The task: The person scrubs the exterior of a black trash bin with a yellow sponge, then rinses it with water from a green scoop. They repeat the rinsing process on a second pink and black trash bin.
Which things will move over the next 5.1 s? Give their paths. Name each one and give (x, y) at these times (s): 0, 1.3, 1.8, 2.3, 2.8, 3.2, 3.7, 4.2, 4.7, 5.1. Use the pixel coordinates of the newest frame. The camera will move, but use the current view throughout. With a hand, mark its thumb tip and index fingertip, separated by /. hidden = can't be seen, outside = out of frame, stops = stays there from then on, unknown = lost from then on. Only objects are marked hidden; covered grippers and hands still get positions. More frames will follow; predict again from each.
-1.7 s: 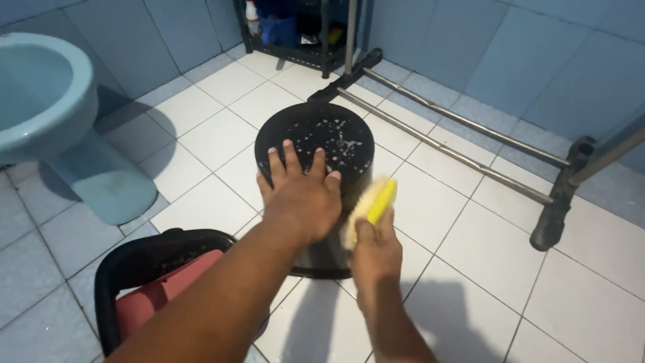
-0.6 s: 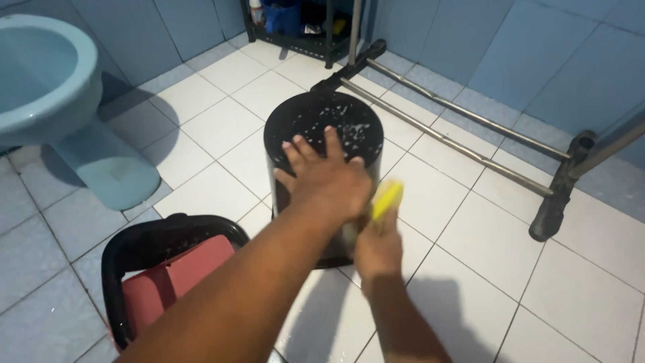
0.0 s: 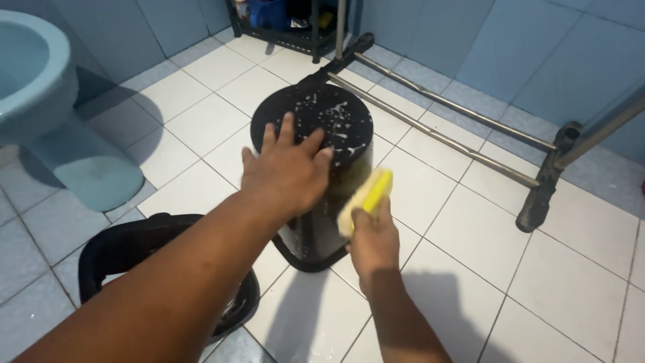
black trash bin: (313, 169) (309, 168) (313, 175) (315, 189) (311, 188) (317, 185) stops
yellow scrub brush: (367, 201) (362, 191) (386, 176) (348, 150) (301, 115) (277, 122) (283, 139) (300, 114) (326, 130) (355, 135)
left hand: (327, 151)/(317, 124) (331, 164)/(316, 139) (333, 176)/(311, 140) (320, 191)/(254, 150) (316, 188)/(259, 151) (306, 191)/(274, 146) (299, 191)/(263, 147) (316, 188)/(259, 148) (313, 189)/(259, 151) (317, 190)/(264, 152)
right hand: (356, 211)/(377, 192) (346, 203)/(366, 186) (382, 195)/(406, 172) (346, 176)/(356, 144) (305, 141)/(311, 112) (284, 150)/(288, 120) (289, 170)/(295, 135) (303, 143)/(310, 110) (330, 157)/(337, 130) (358, 165)/(366, 130)

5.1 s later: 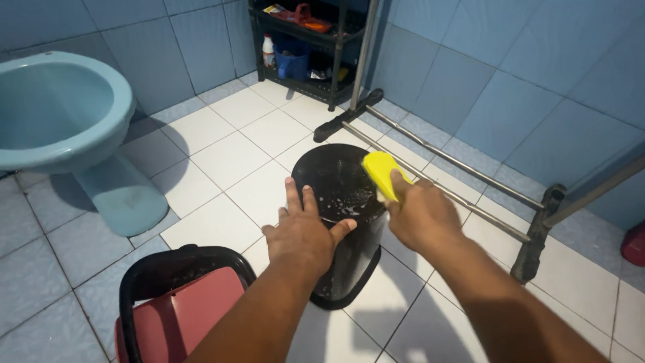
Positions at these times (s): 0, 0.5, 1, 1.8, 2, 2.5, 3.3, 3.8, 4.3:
black trash bin: (340, 220) (330, 218) (319, 215) (315, 215) (316, 213) (321, 211) (347, 198) stops
yellow scrub brush: (386, 176) (397, 209) (427, 214) (416, 240) (439, 228) (515, 75) outside outside outside
left hand: (353, 224)/(303, 186) (352, 224)/(306, 186) (349, 223)/(334, 188) (348, 248)/(364, 197) (355, 247)/(369, 190) (410, 174)/(403, 123) (459, 52)/(438, 33) (408, 28)/(384, 16) (335, 15)/(313, 14)
right hand: (389, 203)/(395, 172) (377, 228)/(395, 196) (393, 220)/(414, 203) (379, 246)/(388, 235) (413, 238)/(404, 232) (474, 148)/(450, 150) (534, 42)/(500, 68) (453, 16)/(431, 42) (381, 16)/(366, 41)

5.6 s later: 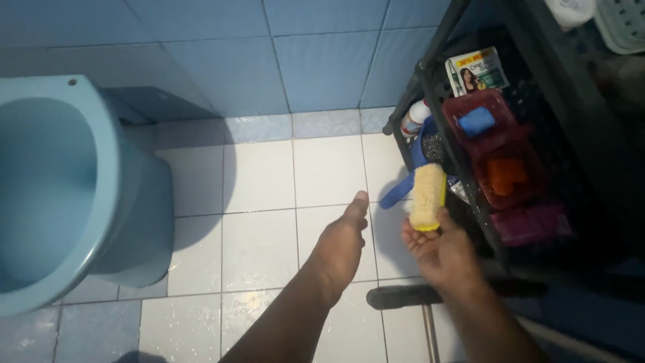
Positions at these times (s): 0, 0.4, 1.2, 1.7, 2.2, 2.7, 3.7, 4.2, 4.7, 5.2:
yellow scrub brush: (428, 198) (439, 183) (467, 179) stops
left hand: (361, 197)/(362, 218) (357, 199)/(355, 223) (349, 195)/(347, 218) (284, 248)/(293, 249) outside outside outside outside outside outside
right hand: (445, 210)/(419, 212) (452, 192)/(435, 194) (452, 191)/(440, 191) (447, 223)/(424, 223) (372, 339)/(364, 303) outside outside outside outside outside

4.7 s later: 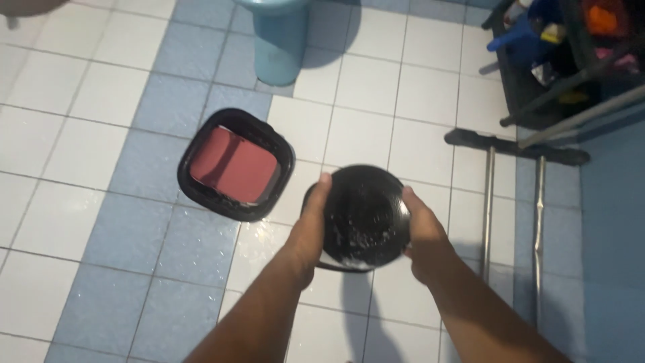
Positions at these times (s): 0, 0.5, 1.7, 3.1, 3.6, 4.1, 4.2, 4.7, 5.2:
left hand: (319, 177)/(333, 188) (310, 177)/(315, 191) unknown
right hand: (409, 191)/(388, 196) (419, 182)/(392, 195) unknown

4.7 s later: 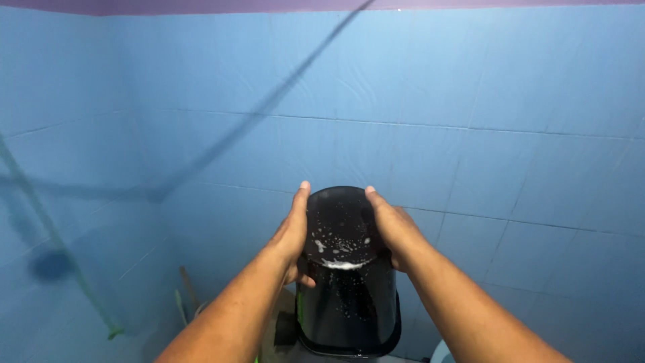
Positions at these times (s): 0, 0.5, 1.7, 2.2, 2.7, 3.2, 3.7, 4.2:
black trash bin: (345, 268) (340, 241) (389, 304) (390, 362) outside outside outside outside
left hand: (302, 183)/(314, 207) (321, 172)/(331, 197) (381, 267)/(377, 284) (385, 326)/(381, 343) outside outside outside outside
right hand: (371, 189)/(362, 210) (384, 185)/(378, 207) (424, 292)/(436, 318) outside outside outside outside outside

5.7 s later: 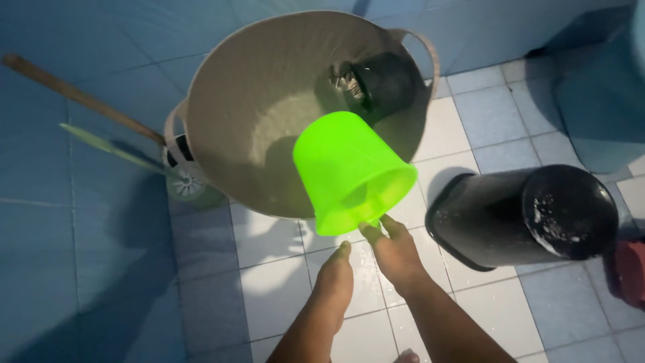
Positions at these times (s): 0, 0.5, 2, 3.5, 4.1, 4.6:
black trash bin: (524, 216) (524, 216) (524, 216) (524, 216) (524, 216) (499, 186)
green plastic water scoop: (353, 173) (353, 217) (337, 187) (448, 72) (580, 144) (592, 173)
left hand: (344, 245)/(344, 254) (328, 272)/(332, 281) (343, 281)/(344, 286) (427, 177)/(428, 186) (542, 170)/(521, 167) (503, 155)/(508, 158)
right hand: (365, 226)/(380, 217) (345, 245)/(353, 232) (343, 251)/(361, 244) (509, 128)/(485, 167) outside/(630, 222) outside

